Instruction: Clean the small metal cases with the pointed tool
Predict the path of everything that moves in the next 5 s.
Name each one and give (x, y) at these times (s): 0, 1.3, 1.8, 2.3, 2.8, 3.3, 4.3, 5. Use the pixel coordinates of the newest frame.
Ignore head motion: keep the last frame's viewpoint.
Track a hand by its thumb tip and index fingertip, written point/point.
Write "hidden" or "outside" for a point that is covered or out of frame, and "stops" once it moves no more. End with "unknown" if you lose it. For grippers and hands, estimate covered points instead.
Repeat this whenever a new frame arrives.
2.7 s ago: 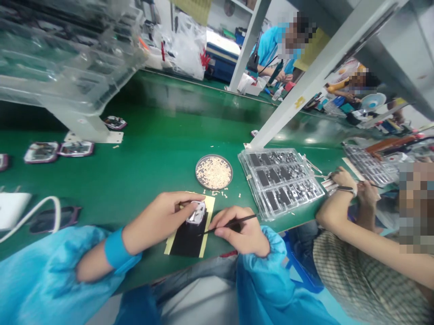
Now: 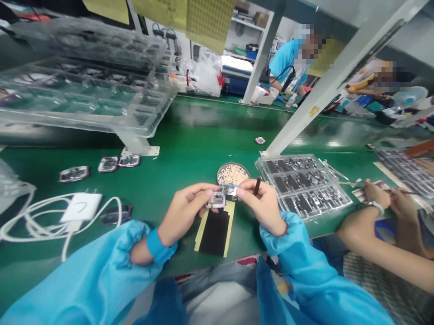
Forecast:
black pointed tweezers: (257, 187) (242, 189) (237, 189) (238, 196) (239, 197) (242, 192) (235, 193) (264, 192)
small purple-rimmed metal case: (216, 199) (220, 193) (222, 193) (226, 193) (228, 196) (224, 198) (219, 196) (216, 185)
small circuit board: (231, 191) (219, 192) (220, 192) (222, 194) (221, 196) (221, 197) hidden hidden
left hand: (216, 189)/(220, 189) (219, 201)/(218, 183) (221, 202)/(219, 183) (224, 199)/(226, 190) (221, 203)/(225, 194) (218, 199)/(220, 192) (216, 201)/(220, 192) (212, 187)/(214, 178)
right hand: (235, 189)/(237, 194) (225, 195)/(228, 199) (226, 197)/(229, 187) (219, 201)/(222, 191) (219, 201)/(230, 202) (230, 187)/(226, 195) (225, 197)/(226, 196) (257, 191)/(251, 199)

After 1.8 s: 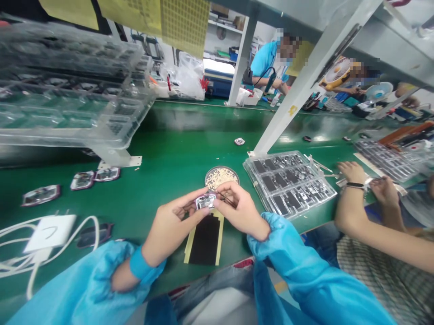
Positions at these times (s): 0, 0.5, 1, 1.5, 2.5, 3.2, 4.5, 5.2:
black pointed tweezers: (224, 194) (225, 202) (226, 202) (229, 197) (222, 199) (251, 194) (242, 201) (236, 203)
small purple-rimmed metal case: (205, 201) (208, 202) (212, 204) (209, 206) (204, 205) (202, 193) (166, 153) (166, 153)
small purple-rimmed metal case: (239, 141) (239, 141) (239, 141) (239, 141) (239, 141) (239, 141) (197, 196) (202, 222)
left hand: (208, 209)/(206, 190) (209, 206)/(212, 197) (208, 211)/(212, 200) (205, 207)/(207, 199) (204, 208)/(208, 199) (199, 194)/(201, 184) (198, 192)/(202, 185) (205, 217)/(212, 210)
right hand: (213, 204)/(216, 193) (204, 210)/(209, 198) (204, 209)/(218, 208) (216, 193)/(213, 202) (212, 204)/(213, 203) (244, 194)/(239, 203) (231, 208)/(229, 210) (223, 208)/(223, 205)

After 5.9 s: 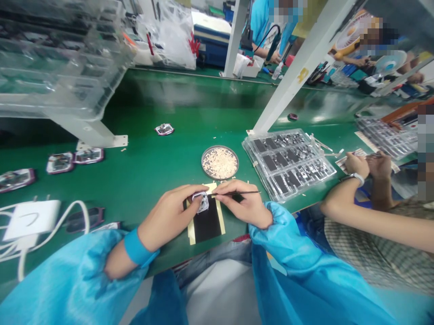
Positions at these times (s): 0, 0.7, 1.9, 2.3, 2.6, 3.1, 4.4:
black pointed tweezers: (235, 193) (234, 192) (287, 132) (219, 178) (216, 182) (225, 172) (222, 173)
small purple-rimmed metal case: (200, 201) (201, 201) (198, 195) (203, 215) (193, 210) (195, 195) (194, 180)
small circuit board: hidden hidden hidden (207, 183) (202, 183) (199, 179) (196, 179)
left hand: (200, 199)/(209, 189) (200, 200)/(209, 189) (204, 190)/(199, 183) (206, 190)/(207, 200) (199, 183)/(198, 200) (194, 178)/(201, 190) (197, 189)/(193, 169)
right hand: (218, 198)/(218, 195) (217, 200)/(217, 196) (285, 143)/(286, 139) (208, 193)/(203, 178) (199, 192)/(197, 169) (207, 177)/(209, 180) (201, 182)/(206, 184)

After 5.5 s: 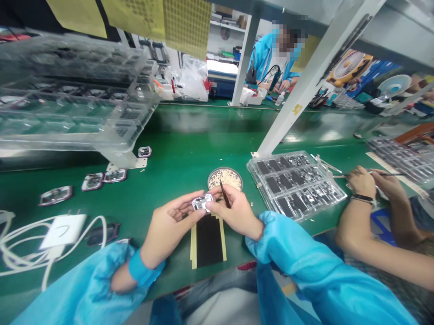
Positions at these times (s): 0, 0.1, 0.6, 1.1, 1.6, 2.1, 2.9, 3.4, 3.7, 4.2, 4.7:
black pointed tweezers: (224, 194) (225, 194) (221, 198) (220, 197) (220, 196) (218, 196) (216, 192) (222, 195) (219, 197) (218, 189) (218, 196)
left hand: (206, 209)/(203, 192) (206, 210)/(203, 193) (205, 211)/(203, 198) (206, 207)/(203, 195) (207, 209)/(203, 203) (204, 207)/(204, 197) (206, 203)/(205, 195) (201, 203)/(208, 194) (200, 202)/(206, 196) (196, 203)/(204, 195) (203, 209)/(205, 198)
right hand: (204, 208)/(208, 195) (203, 207)/(209, 196) (202, 213)/(206, 199) (201, 211)/(205, 200) (200, 214)/(210, 205) (198, 208)/(204, 202) (196, 202)/(208, 203) (202, 205)/(214, 206) (200, 211)/(211, 206) (213, 193)/(211, 202) (197, 210)/(206, 205)

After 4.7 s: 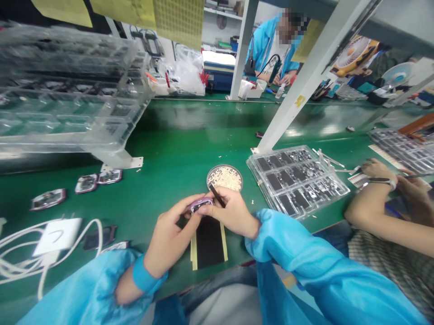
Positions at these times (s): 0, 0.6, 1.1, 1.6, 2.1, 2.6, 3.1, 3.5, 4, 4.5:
black pointed tweezers: (217, 196) (217, 192) (228, 199) hidden hidden hidden (260, 227) (255, 199) (240, 184) (234, 183)
small purple-rimmed metal case: (201, 205) (199, 203) (211, 205) (235, 224) (235, 223) (235, 222) (235, 226) (213, 210) (204, 200) (204, 198)
left hand: (202, 210)/(204, 198) (202, 208)/(205, 198) (213, 208)/(211, 200) (239, 223)/(241, 212) (237, 222)/(241, 215) (234, 224)/(238, 218) (235, 225)/(237, 217) (218, 208)/(218, 200) (211, 199)/(207, 192) (208, 197)/(205, 189)
right hand: (196, 212)/(206, 205) (195, 206)/(209, 201) (212, 208)/(217, 202) (246, 235)/(254, 241) (239, 233)/(252, 238) (240, 232)/(246, 230) (247, 234)/(250, 238) (242, 207)/(241, 206) (227, 191)/(230, 186) (225, 184)/(227, 185)

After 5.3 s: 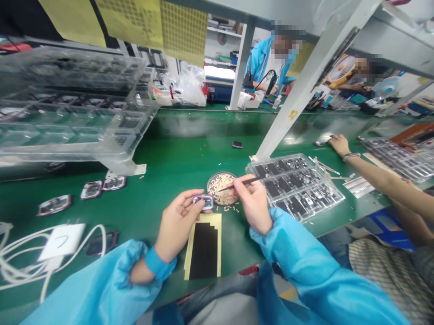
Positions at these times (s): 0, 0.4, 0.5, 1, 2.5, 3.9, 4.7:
black pointed tweezers: (241, 183) (239, 184) (239, 185) (241, 185) (236, 203) (263, 207) (252, 208)
small purple-rimmed metal case: (203, 202) (200, 205) (201, 205) (202, 207) (208, 209) hidden (196, 158)
small purple-rimmed metal case: (237, 144) (237, 144) (237, 144) (237, 144) (237, 144) (237, 144) (218, 191)
left hand: (207, 200)/(204, 191) (208, 201)/(204, 195) (208, 201)/(203, 196) (210, 203)/(206, 196) (212, 205)/(208, 203) unknown
right hand: (233, 181)/(235, 184) (231, 185)/(229, 185) (229, 185)/(228, 186) (231, 184)/(229, 183) (221, 207)/(221, 203) (257, 207)/(249, 218) (244, 209)/(243, 208)

